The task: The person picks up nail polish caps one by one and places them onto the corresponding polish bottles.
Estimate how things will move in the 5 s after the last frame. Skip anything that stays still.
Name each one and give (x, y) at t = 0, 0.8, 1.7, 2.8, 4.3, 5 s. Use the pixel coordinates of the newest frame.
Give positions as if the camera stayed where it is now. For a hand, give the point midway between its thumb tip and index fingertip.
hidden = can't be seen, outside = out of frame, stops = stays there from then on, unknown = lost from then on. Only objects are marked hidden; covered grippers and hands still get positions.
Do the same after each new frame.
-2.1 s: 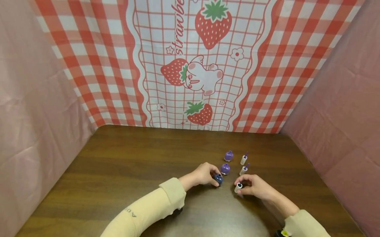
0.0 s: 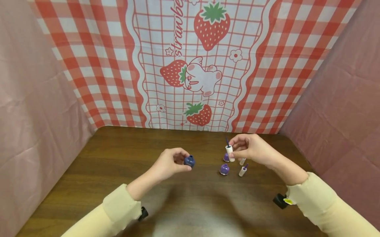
white cap with blue brush: (230, 152) (223, 133) (219, 139) (214, 150) stops
right hand: (232, 151) (224, 133) (220, 141) (214, 152) stops

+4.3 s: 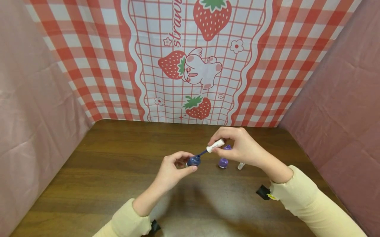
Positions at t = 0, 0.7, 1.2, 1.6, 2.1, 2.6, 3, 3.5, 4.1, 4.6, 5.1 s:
white cap with blue brush: (215, 145) (214, 146) (212, 148) (211, 150) (209, 150) (205, 150) (204, 148) (202, 146) (202, 146) (202, 148) (203, 150)
right hand: (214, 148) (213, 148) (212, 150) (210, 151) (209, 151) (207, 151) (205, 150) (204, 147) (201, 146) (204, 142) (205, 145)

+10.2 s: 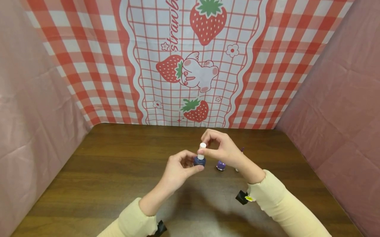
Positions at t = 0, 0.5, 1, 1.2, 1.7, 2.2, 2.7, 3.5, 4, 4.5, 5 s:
right hand: (205, 149) (201, 145) (202, 150) (202, 150) (202, 151) (202, 151) (202, 151) (202, 147) (201, 148) (199, 147) (198, 145)

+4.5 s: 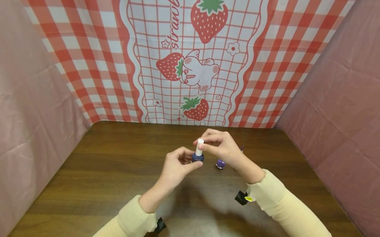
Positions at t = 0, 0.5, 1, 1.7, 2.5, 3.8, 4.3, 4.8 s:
dark blue nail polish bottle: (198, 158) (196, 156) (196, 156) (183, 145) (160, 132) (150, 134) (149, 137) (149, 139)
white cap with blue brush: (200, 147) (198, 145) (198, 146) (183, 136) (159, 125) (150, 128) (148, 130) (148, 133)
left hand: (203, 158) (202, 156) (201, 157) (189, 144) (166, 132) (155, 133) (153, 135) (154, 138)
right hand: (200, 145) (199, 144) (198, 144) (214, 132) (247, 135) (252, 155) (246, 161) (242, 163)

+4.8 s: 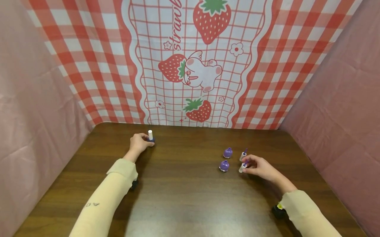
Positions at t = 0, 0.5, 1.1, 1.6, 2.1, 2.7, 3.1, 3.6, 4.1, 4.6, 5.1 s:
left hand: (156, 140) (156, 141) (155, 142) (156, 143) (172, 145) (194, 150) (208, 155) (219, 159) (226, 162) (229, 165) (227, 167)

